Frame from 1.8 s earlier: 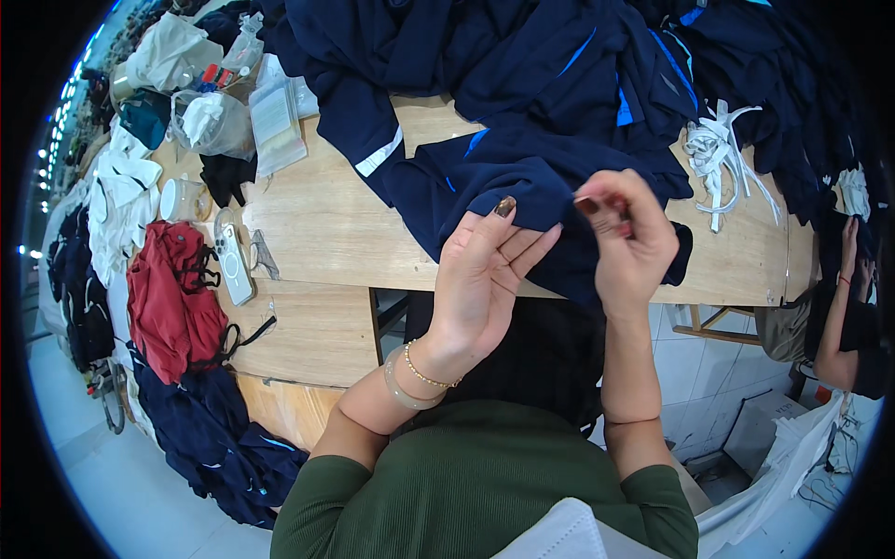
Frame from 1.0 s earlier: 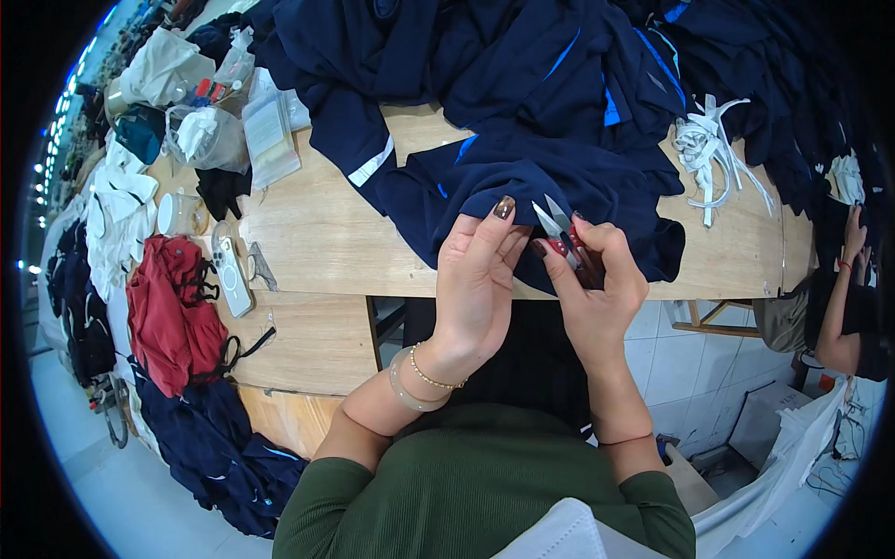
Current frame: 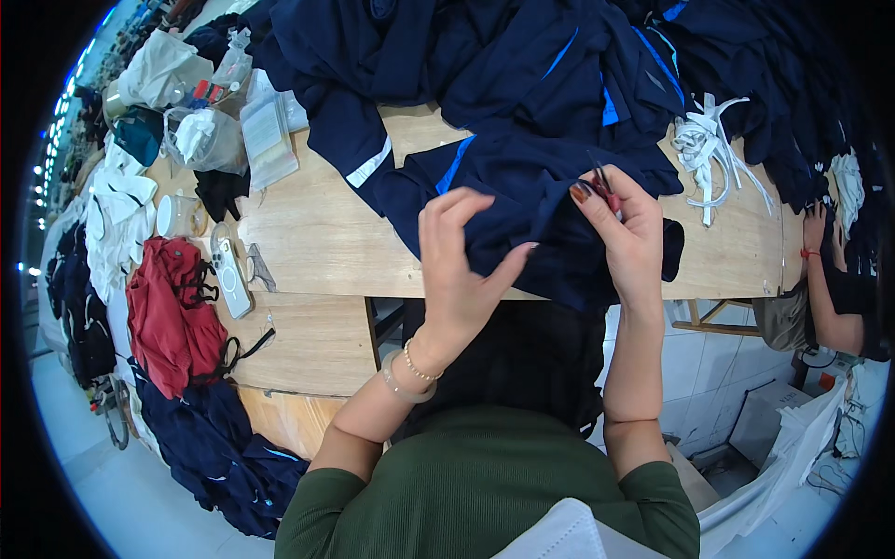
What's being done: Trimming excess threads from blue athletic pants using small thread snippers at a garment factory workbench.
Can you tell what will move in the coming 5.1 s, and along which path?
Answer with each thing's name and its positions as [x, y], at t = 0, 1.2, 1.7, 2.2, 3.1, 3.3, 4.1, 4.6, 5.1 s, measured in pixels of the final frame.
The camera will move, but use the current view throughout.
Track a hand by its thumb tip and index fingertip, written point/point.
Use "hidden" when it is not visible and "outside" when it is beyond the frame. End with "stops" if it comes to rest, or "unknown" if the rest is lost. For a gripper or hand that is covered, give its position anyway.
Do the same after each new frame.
red-handled thread snippers: [604, 194] [605, 209] [577, 220] [588, 207] [578, 213] [566, 217] [565, 217] [557, 224] [583, 203]
left hand: [516, 238]/[495, 197] [498, 211]/[520, 211] [501, 216]/[521, 218] [500, 210]/[519, 200] [495, 203]/[484, 167] [498, 205]/[486, 167] [504, 207]/[496, 172] [511, 211]/[508, 180] [526, 247]/[524, 182]
right hand: [578, 186]/[578, 191] [596, 220]/[602, 192] [577, 234]/[579, 201] [581, 219]/[583, 191] [568, 230]/[577, 194] [559, 232]/[568, 197] [567, 228]/[570, 201] [566, 236]/[558, 208] [555, 226]/[541, 197]

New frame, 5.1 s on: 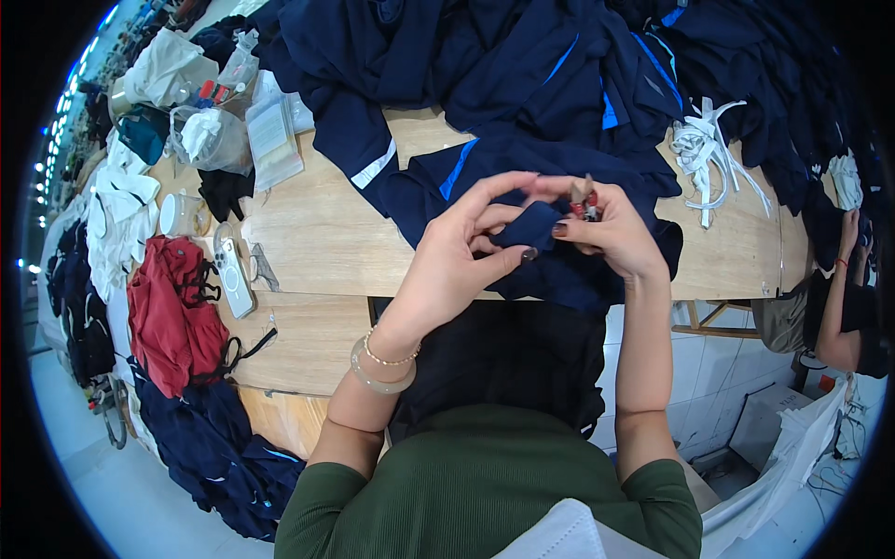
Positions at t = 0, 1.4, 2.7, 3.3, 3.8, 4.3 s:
red-handled thread snippers: [586, 204] [567, 259] [743, 217] [729, 221] [678, 197] hidden
navy athletic pants with blue trim: [538, 217] [537, 212] [542, 211] [554, 212] [554, 205] [722, 259]
left hand: [530, 246]/[529, 183] [434, 189]/[436, 175] [346, 149]/[344, 145] [347, 144]/[350, 136] [454, 172]/[450, 140] [380, 210]/[413, 157]
right hand: [558, 227]/[545, 198] [556, 264]/[545, 228] [730, 199]/[721, 201] [718, 201]/[709, 200] [639, 234]/[645, 165] [857, 169]/[858, 153]

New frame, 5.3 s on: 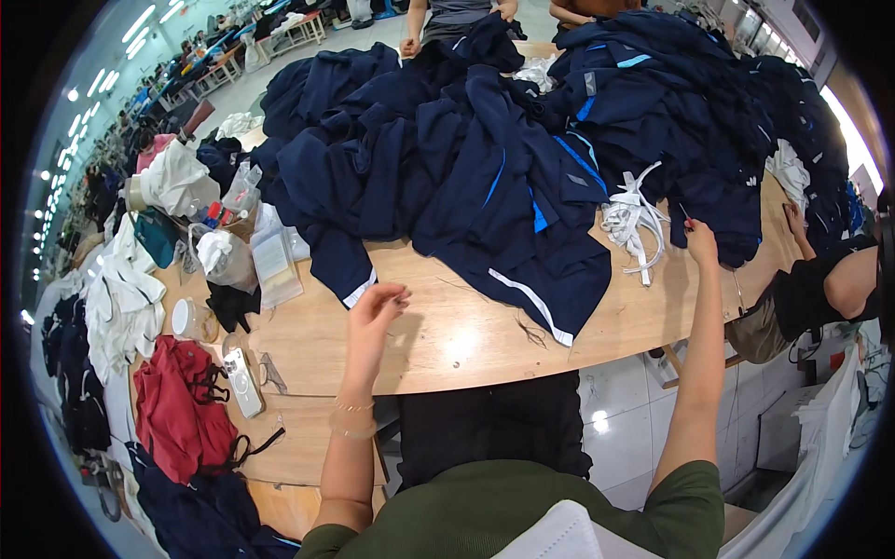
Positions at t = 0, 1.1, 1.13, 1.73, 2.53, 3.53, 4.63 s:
red-handled thread snippers: [689, 224] [587, 264] [588, 262] [622, 253] [498, 286] [541, 267] [520, 302]
navy athletic pants with blue trim: [510, 224] [477, 308] [477, 310] [488, 320] [485, 339] [472, 325] [473, 323]
left hand: [398, 299]/[403, 287] [474, 324]/[479, 299] [473, 317]/[478, 295] [428, 296]/[429, 283] [468, 318]/[462, 296] [473, 320]/[477, 308] [475, 322]/[480, 311]
right hand: [684, 225]/[685, 222] [573, 269]/[572, 246] [573, 269]/[571, 245] [582, 253]/[581, 252] [501, 290]/[495, 280] [534, 275]/[533, 270] [511, 313]/[518, 296]

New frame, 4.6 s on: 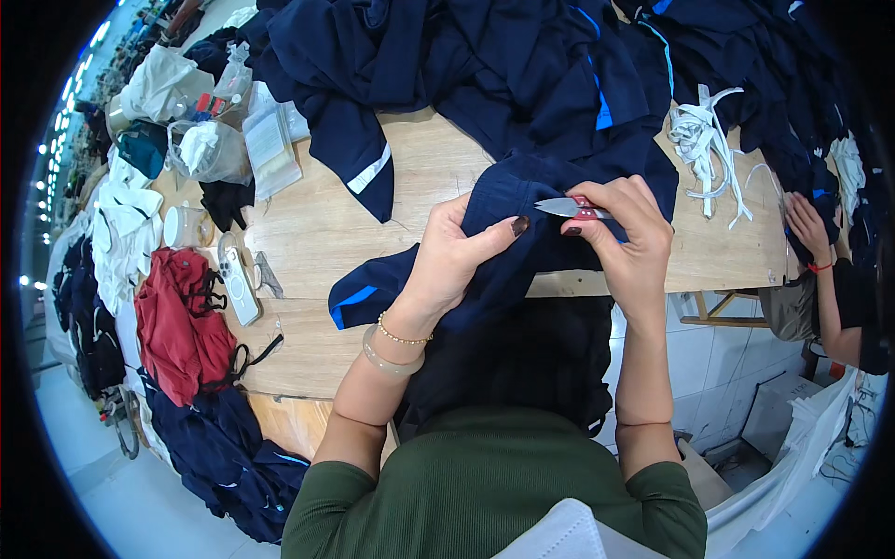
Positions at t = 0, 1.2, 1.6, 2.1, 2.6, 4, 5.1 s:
red-handled thread snippers: [579, 208] [871, 251] [600, 124] [588, 105] [620, 123] [577, 212] [692, 188]
navy athletic pants with blue trim: [517, 231] [626, 131] [513, 251] [536, 239] [534, 242] [533, 243] [539, 248]
left hand: [516, 226]/[523, 211] [291, 139]/[261, 102] [396, 251]/[386, 243] [529, 241]/[530, 221] [523, 210]/[519, 198] [522, 212]/[525, 205] [516, 244]/[534, 215]
right hand: [566, 220]/[578, 200] [838, 205]/[824, 194] [581, 134]/[583, 140] [552, 116]/[555, 126] [601, 124]/[601, 125] [563, 218]/[590, 206] [669, 173]/[659, 171]

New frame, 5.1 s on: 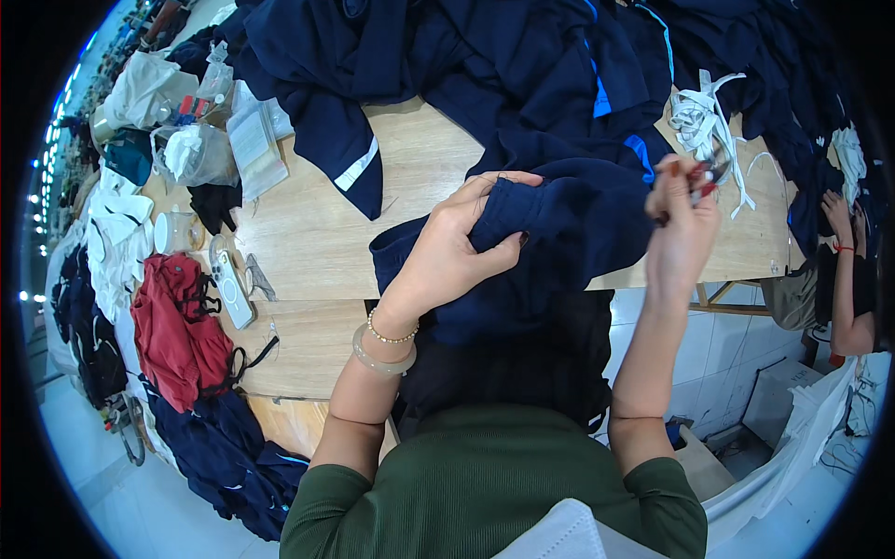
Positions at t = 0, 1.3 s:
red-handled thread snippers: [699, 182] [579, 210]
left hand: [514, 241]/[533, 210] [533, 242]/[535, 219]
right hand: [675, 166]/[665, 163] [563, 233]/[564, 188]

